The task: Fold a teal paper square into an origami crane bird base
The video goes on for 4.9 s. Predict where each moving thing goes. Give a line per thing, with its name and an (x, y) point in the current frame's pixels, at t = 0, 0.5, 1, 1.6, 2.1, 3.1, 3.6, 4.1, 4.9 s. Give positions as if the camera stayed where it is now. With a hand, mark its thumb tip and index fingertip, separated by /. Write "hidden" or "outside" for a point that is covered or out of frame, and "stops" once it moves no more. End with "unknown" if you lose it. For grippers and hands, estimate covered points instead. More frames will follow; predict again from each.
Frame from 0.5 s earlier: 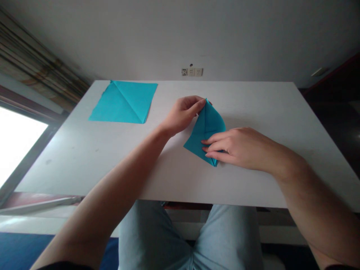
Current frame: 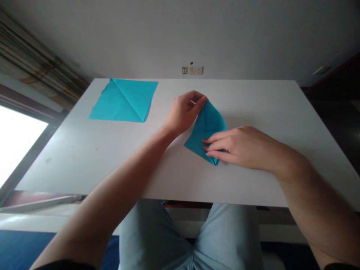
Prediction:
left hand: (205, 98)/(205, 104) (200, 111)/(203, 96) (197, 125)/(199, 104) (196, 131)/(194, 117) (196, 130)/(186, 126) (202, 123)/(190, 122) (202, 114)/(196, 118) (199, 115)/(198, 115) (191, 114)/(193, 109)
right hand: (210, 150)/(205, 155) (213, 150)/(204, 154) (209, 150)/(204, 153) (208, 149)/(205, 152) (209, 149)/(205, 152) (211, 148)/(205, 152) (211, 148)/(206, 153) (210, 148)/(205, 154) (208, 146)/(201, 139)

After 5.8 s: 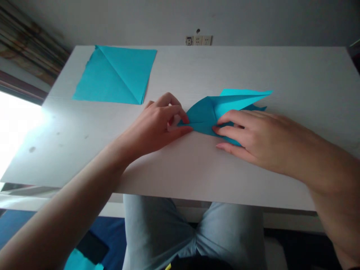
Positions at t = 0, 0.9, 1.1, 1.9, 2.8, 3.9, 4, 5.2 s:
left hand: (185, 129)/(186, 126) (187, 126)/(178, 129) (195, 128)/(182, 129) (186, 124)/(173, 129) (195, 129)/(184, 106) (185, 127)/(186, 107) (193, 140)/(201, 129) (230, 166)/(231, 139)
right hand: (220, 140)/(217, 137) (216, 145)/(213, 140) (216, 145)/(213, 140) (218, 144)/(215, 139) (215, 144)/(212, 139) (223, 164)/(215, 136) (221, 165)/(214, 132) (248, 147)/(245, 120)

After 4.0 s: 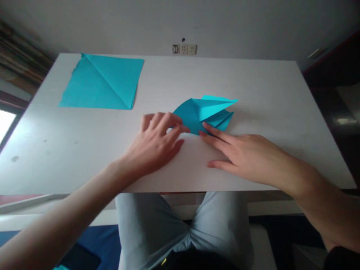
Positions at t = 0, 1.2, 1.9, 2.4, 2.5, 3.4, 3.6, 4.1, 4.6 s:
folded teal origami paper: (202, 115) (204, 117) (207, 127) (204, 131) (203, 131) (203, 134) stops
left hand: (179, 139)/(187, 129) (212, 160)/(213, 137) (200, 136)/(195, 129) (190, 133)/(201, 118) (191, 133)/(202, 120) (197, 135)/(204, 120) (198, 129)/(205, 120) (197, 126)/(202, 110) (200, 127)/(204, 111)
right hand: (206, 160)/(199, 132) (227, 143)/(225, 120) (219, 106)/(212, 96) (213, 131)/(203, 105) (214, 132)/(203, 103) (213, 137)/(204, 103) (212, 138)/(202, 103) stops

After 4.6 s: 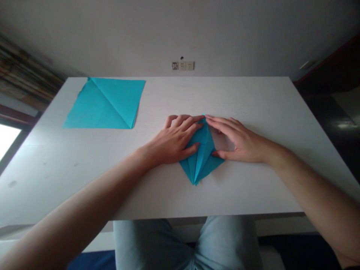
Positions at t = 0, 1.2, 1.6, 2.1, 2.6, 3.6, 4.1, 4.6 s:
folded teal origami paper: (201, 151) (200, 153) (201, 153) (200, 154) (201, 152) (199, 144) stops
left hand: (200, 145)/(204, 127) (201, 137)/(203, 126) (198, 142)/(206, 132) (191, 143)/(203, 133) (197, 141)/(201, 130) (195, 158)/(199, 127) (192, 165)/(196, 125) (198, 165)/(197, 125)
right hand: (212, 155)/(200, 121) (211, 157)/(199, 125) (211, 156)/(199, 124) (210, 154)/(199, 125) (210, 154)/(200, 121) (215, 155)/(201, 149) (209, 158)/(199, 158) (210, 160)/(196, 156)

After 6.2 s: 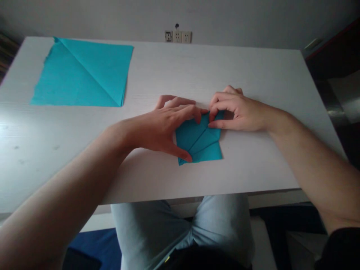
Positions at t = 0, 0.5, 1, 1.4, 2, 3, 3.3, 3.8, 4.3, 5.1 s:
left hand: (186, 157)/(200, 124) (188, 157)/(200, 128) (202, 145)/(202, 130) (208, 142)/(204, 130) (223, 138)/(211, 131) (210, 138)/(198, 132) (215, 139)/(202, 134) (208, 138)/(197, 131) (206, 132)/(194, 127) (188, 161)/(199, 127)
right hand: (206, 127)/(208, 124) (203, 126)/(206, 124) (202, 126)/(205, 125) (202, 127)/(206, 126) (203, 127)/(203, 123) (213, 128)/(207, 93) (213, 117)/(214, 86) (213, 99)/(217, 77) (208, 114)/(212, 84) (208, 112)/(210, 86)

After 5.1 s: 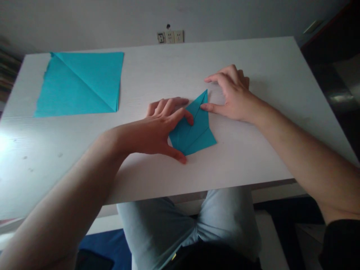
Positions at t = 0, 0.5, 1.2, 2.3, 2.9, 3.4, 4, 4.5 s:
folded teal origami paper: (193, 128) (197, 132) (199, 134) (193, 115) (192, 117) (193, 110) (191, 86) (192, 99)
left hand: (185, 158)/(194, 125) (195, 138)/(202, 122) (201, 149)/(204, 110) (190, 117)/(179, 88) (191, 120)/(171, 92) (183, 112)/(174, 103) (185, 78)/(170, 75) (175, 67)/(182, 89)
right hand: (203, 109)/(202, 83) (201, 109)/(202, 86) (203, 112)/(196, 96) (198, 111)/(204, 101) (197, 103)/(202, 99) (188, 108)/(199, 100) (193, 81)/(202, 71) (205, 71)/(197, 85)

